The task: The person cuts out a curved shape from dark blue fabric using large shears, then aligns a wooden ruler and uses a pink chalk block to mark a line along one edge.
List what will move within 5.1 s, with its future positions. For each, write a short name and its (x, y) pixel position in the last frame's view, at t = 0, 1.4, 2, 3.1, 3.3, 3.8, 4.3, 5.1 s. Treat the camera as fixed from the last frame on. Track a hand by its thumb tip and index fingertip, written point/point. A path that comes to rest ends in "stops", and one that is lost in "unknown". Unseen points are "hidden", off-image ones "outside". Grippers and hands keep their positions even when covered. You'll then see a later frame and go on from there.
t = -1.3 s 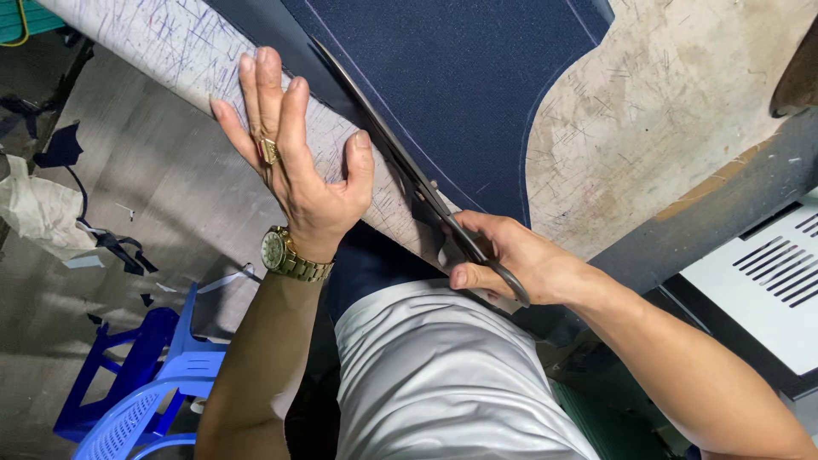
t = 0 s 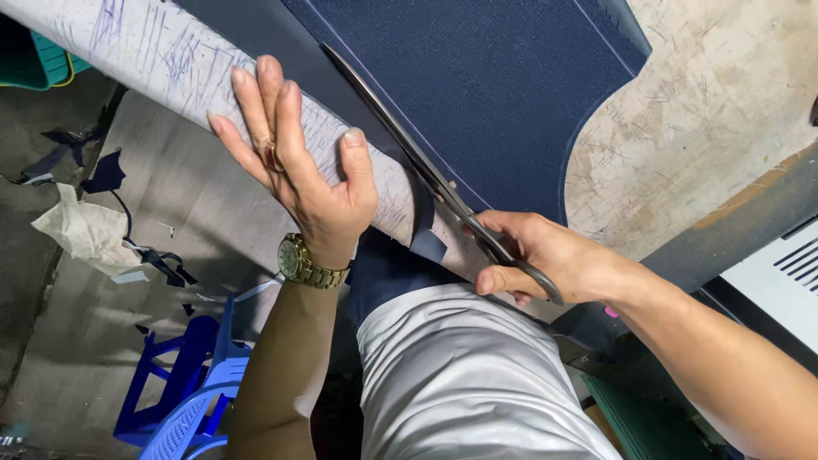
large metal shears: (441, 185) (415, 156) (394, 257) (67, 111) (55, 98) (48, 85) (50, 69) (34, 117)
curved gray-blue lining strip: (345, 102) (345, 102) (345, 102) (345, 102) (345, 102) (345, 102) (345, 102) (329, 117)
left hand: (343, 131)/(296, 88) (345, 129)/(296, 91) (265, 208)/(247, 184) outside outside outside outside outside
right hand: (472, 285)/(473, 263) (446, 266)/(451, 238) (394, 354)/(399, 328) outside outside outside outside outside

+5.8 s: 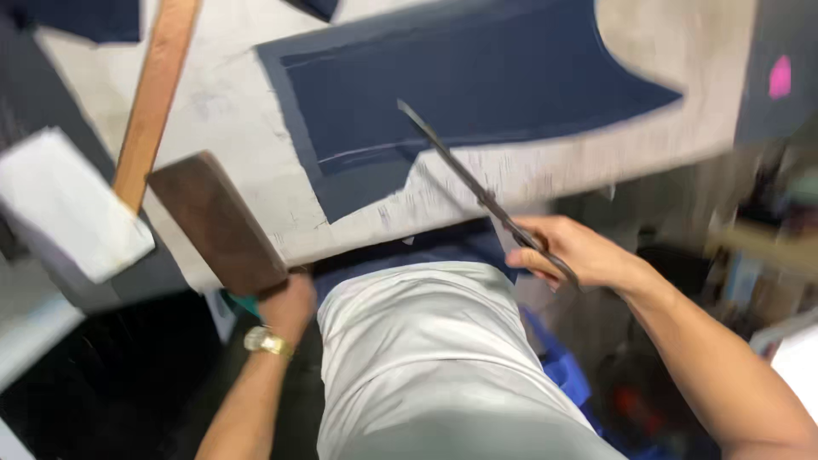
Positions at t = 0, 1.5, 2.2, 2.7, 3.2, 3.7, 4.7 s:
large metal shears: (486, 198) (505, 131) (496, 135) (494, 132) (470, 136) (473, 136) (443, 132)
left hand: (332, 261)/(331, 259) (396, 180)/(359, 186) (396, 178)/(358, 186) (390, 187)/(353, 194) (380, 184)/(345, 193) (381, 184)/(346, 193) (386, 188)/(351, 198)
right hand: (504, 261)/(510, 257) (573, 148)/(546, 145) (564, 151)/(539, 152) (562, 150)/(538, 145) (537, 151)/(513, 150) (537, 153)/(515, 150) (512, 138)/(514, 131)

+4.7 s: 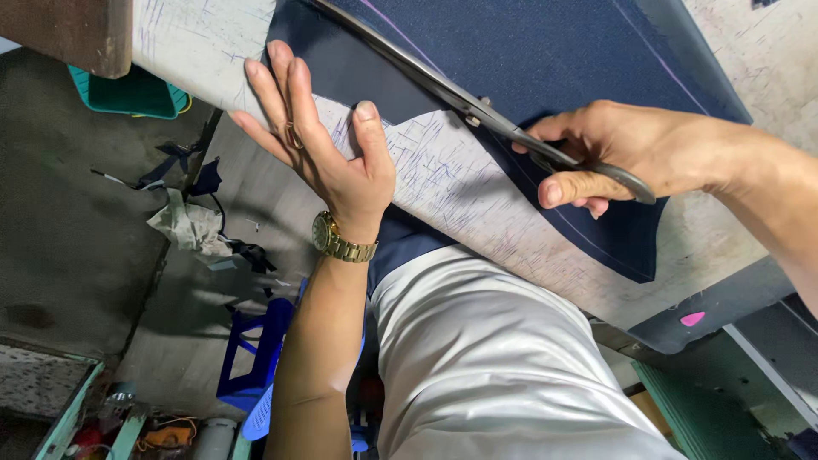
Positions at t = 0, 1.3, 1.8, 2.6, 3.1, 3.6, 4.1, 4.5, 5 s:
large metal shears: (478, 112) (452, 95) (462, 230) (279, 189) (257, 134) (255, 119) (254, 120) (276, 78) (286, 71)
wide gray-blue lining scrap: (351, 70) (334, 52) (194, 165) hidden hidden hidden hidden hidden hidden
left hand: (358, 106)/(302, 67) (374, 88)/(281, 48) (180, 195)/(174, 179) outside outside/(294, 1) outside outside/(295, 1) outside outside
right hand: (536, 201)/(536, 189) (509, 189)/(526, 188) (461, 325)/(478, 320) (226, 280)/(218, 278) (179, 208)/(202, 174) (164, 184)/(207, 152) (160, 195)/(196, 168) (201, 145)/(209, 127) (212, 141)/(217, 129)

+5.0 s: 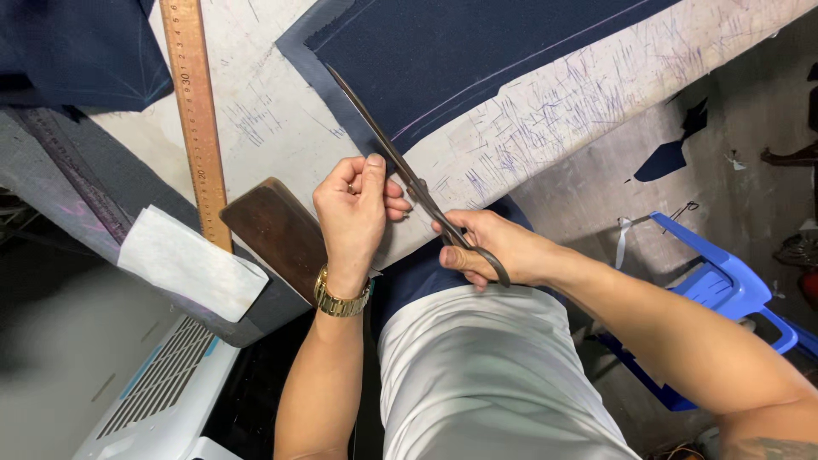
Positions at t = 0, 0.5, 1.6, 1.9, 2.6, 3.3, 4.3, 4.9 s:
large metal shears: (419, 189) (407, 175) (645, 83) (730, 63) outside outside outside outside
flat dark brown weight block: (276, 235) (276, 235) (276, 235) (285, 238) (415, 147) stops
left hand: (375, 157)/(386, 167) (374, 157)/(385, 168) (487, 231)/(479, 225) (329, 234)/(267, 245) (611, 31)/outside outside outside outside
right hand: (436, 254)/(433, 247) (420, 241)/(423, 237) (673, 201)/(619, 159) (723, 159)/(693, 138) outside outside outside outside

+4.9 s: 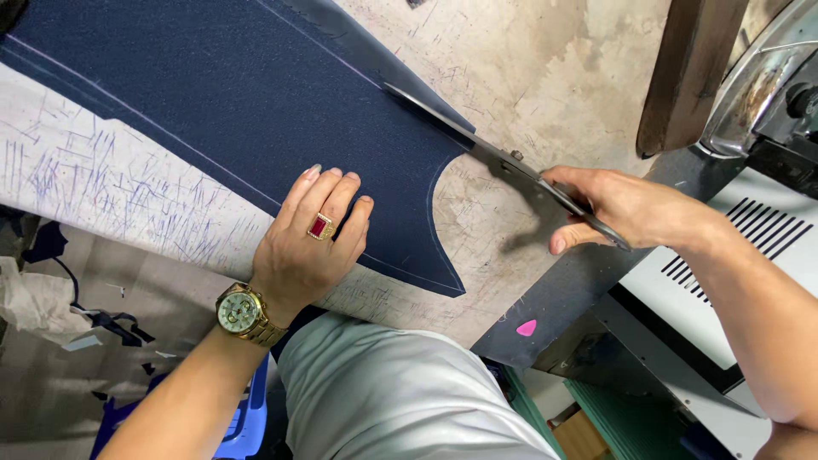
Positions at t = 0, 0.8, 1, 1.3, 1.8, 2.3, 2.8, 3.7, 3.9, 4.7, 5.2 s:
large metal shears: (513, 162) (479, 149) (477, 148) (467, 143) (439, 123) (403, 101) (398, 95) (338, 48) (314, 34) outside outside
left hand: (365, 207)/(369, 199) (359, 212)/(361, 199) (356, 212)/(359, 198) (356, 211)/(357, 195) (350, 210)/(352, 194) (343, 204)/(345, 193) (340, 206)/(345, 190) (329, 210)/(343, 186) (329, 211)/(343, 184) (323, 204)/(334, 183) outside
right hand: (546, 248)/(539, 206) (504, 240)/(504, 188) (504, 239)/(508, 200) (495, 235)/(497, 188) (467, 218)/(473, 180) (430, 207)/(440, 155) (431, 204)/(448, 165) (376, 164)/(395, 120) (351, 158)/(373, 112) (312, 131)/(345, 91) (296, 129)/(343, 93)

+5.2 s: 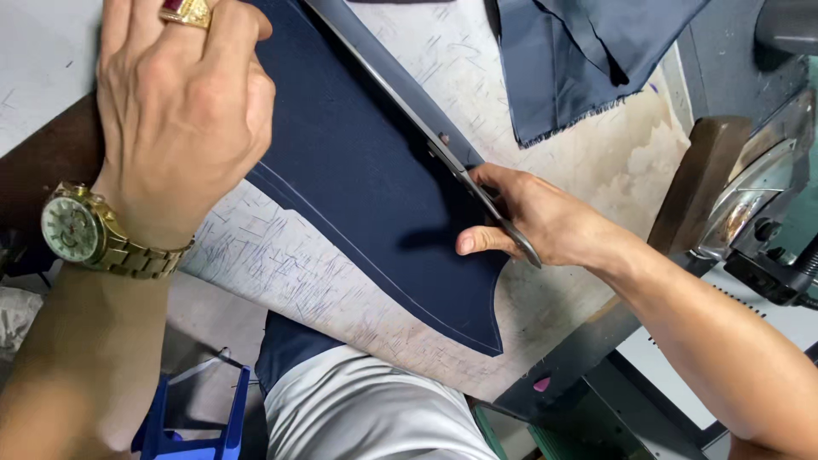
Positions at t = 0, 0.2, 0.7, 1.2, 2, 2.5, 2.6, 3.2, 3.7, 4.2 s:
large metal shears: (441, 149) (432, 140) (423, 135) (413, 131) (468, 123) (605, 259) (606, 258) (599, 262) stops
long gray-blue lining strip: (383, 61) (383, 61) (383, 61) (383, 61) (383, 61) (383, 61) (383, 61) (407, 91) (495, 165) hidden
left hand: (229, 48)/(248, 39) (228, 50)/(249, 36) (238, 54)/(255, 30) (235, 50)/(239, 44) (282, 17)/(293, 15) (306, 304)/(298, 331) (211, 360)/(214, 356) (145, 148)/(104, 81) outside outside
right hand: (454, 247)/(477, 217) (443, 239)/(465, 206) (434, 235)/(452, 200) (414, 235)/(439, 195) (467, 228)/(484, 187) (574, 303)/(590, 284) (570, 303)/(598, 282) (489, 166)/(497, 156) (535, 268)/(547, 245) (459, 444)/(452, 436)

